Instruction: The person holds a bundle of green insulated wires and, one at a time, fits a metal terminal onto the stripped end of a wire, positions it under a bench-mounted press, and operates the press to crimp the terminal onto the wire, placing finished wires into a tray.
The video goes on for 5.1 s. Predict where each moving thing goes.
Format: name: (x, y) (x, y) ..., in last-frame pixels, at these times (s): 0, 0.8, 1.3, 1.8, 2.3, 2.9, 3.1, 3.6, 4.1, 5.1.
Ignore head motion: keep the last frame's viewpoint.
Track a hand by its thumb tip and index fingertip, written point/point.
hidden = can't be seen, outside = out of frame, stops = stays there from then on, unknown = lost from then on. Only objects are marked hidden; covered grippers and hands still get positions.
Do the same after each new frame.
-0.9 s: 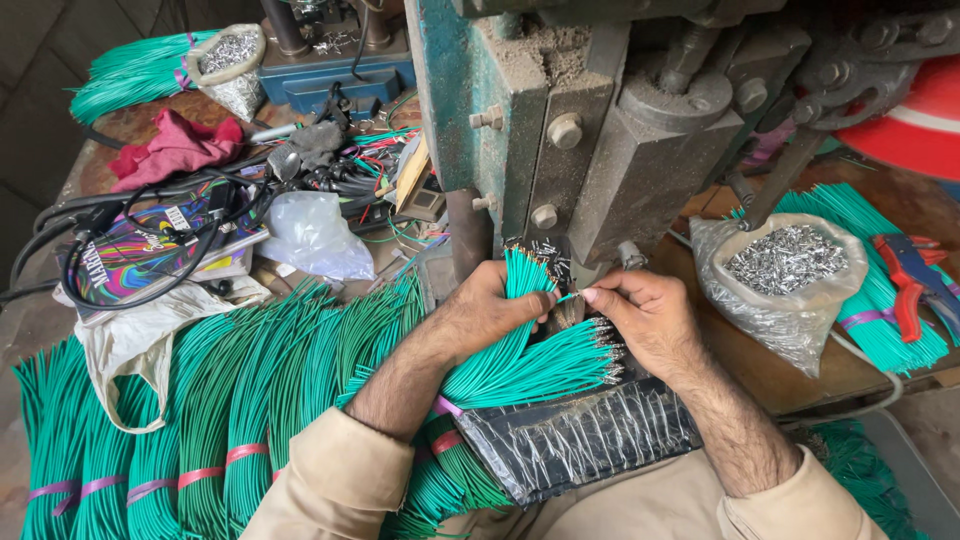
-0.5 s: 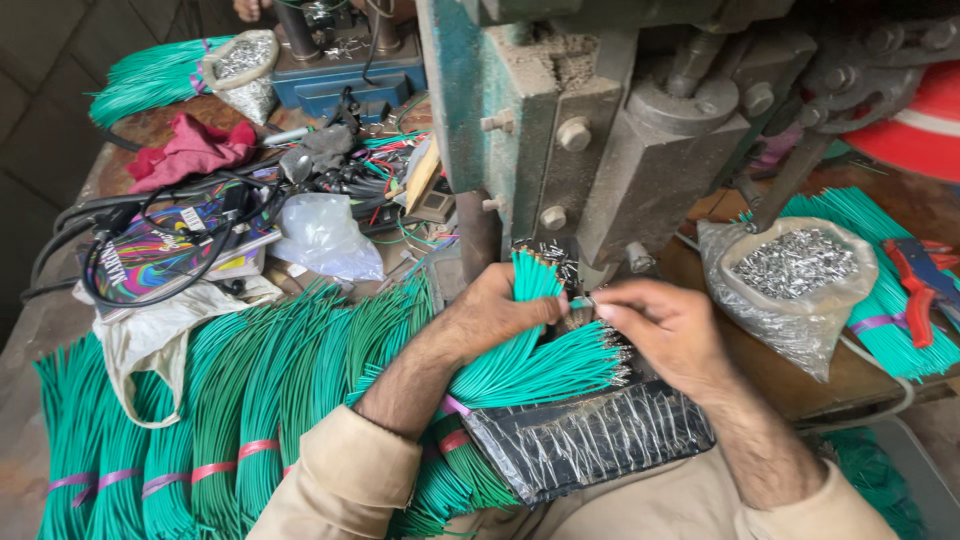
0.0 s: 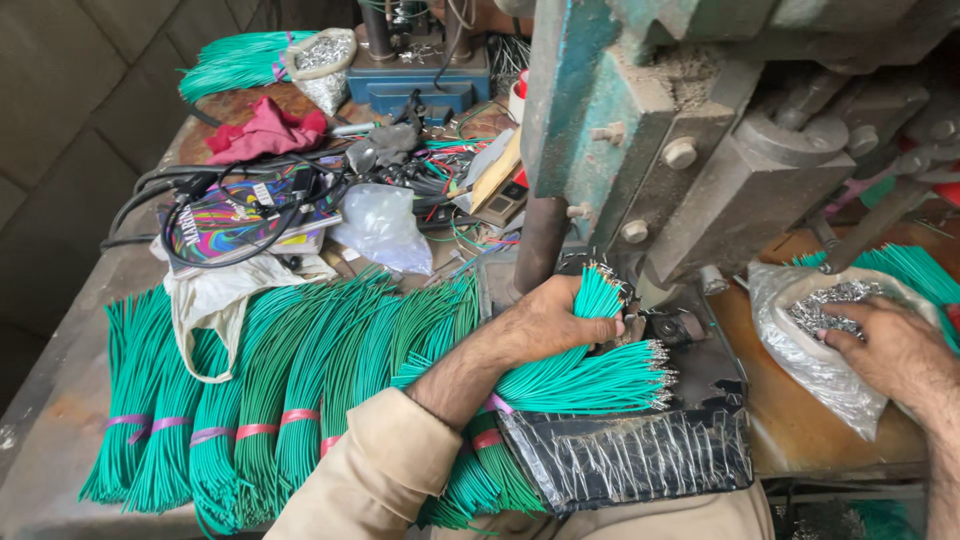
handful of small metal terminals: (834, 315) (738, 382) (700, 404) (699, 395) stops
right hand: (820, 331)/(822, 305) (756, 379)/(739, 367) (703, 398)/(693, 385) (709, 355)/(699, 343) (658, 324)/(653, 315) (655, 327)/(653, 323) (664, 334)/(654, 325) (697, 384)/(702, 376) (681, 325)/(672, 313) (684, 345)/(674, 333)

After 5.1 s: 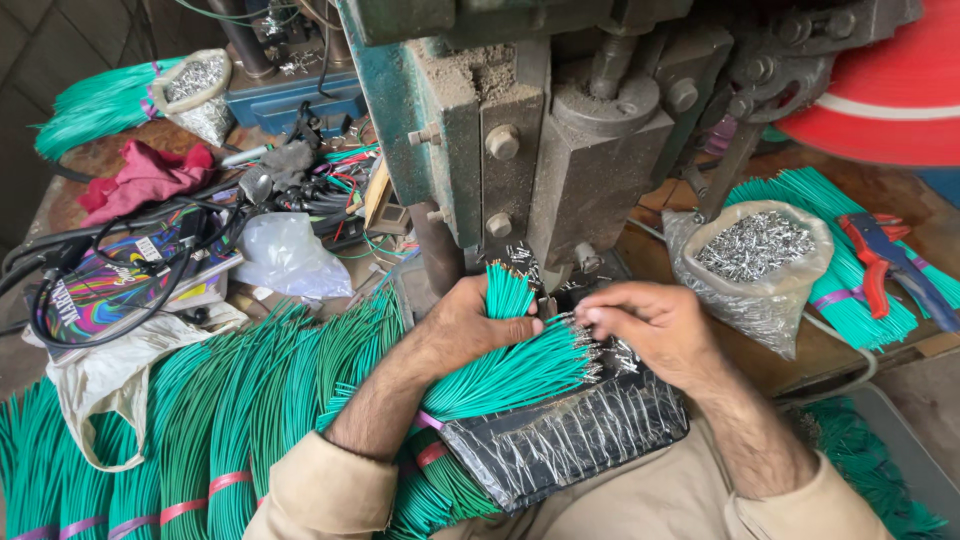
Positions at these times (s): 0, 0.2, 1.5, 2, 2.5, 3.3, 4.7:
small metal terminal: hidden hidden hidden hidden (638, 339) (547, 297) hidden
left hand: (539, 324)/(532, 315) (537, 321)/(532, 315) (526, 306)/(524, 309) (529, 309)/(527, 310) (535, 315)/(532, 315) (530, 304)/(527, 311) (532, 307)/(530, 312)
right hand: (593, 314)/(583, 304) (626, 325)/(619, 314) (563, 296)/(556, 292) (564, 300)/(562, 296) (653, 339)/(645, 326) (566, 300)/(561, 295) (573, 297)/(567, 290)

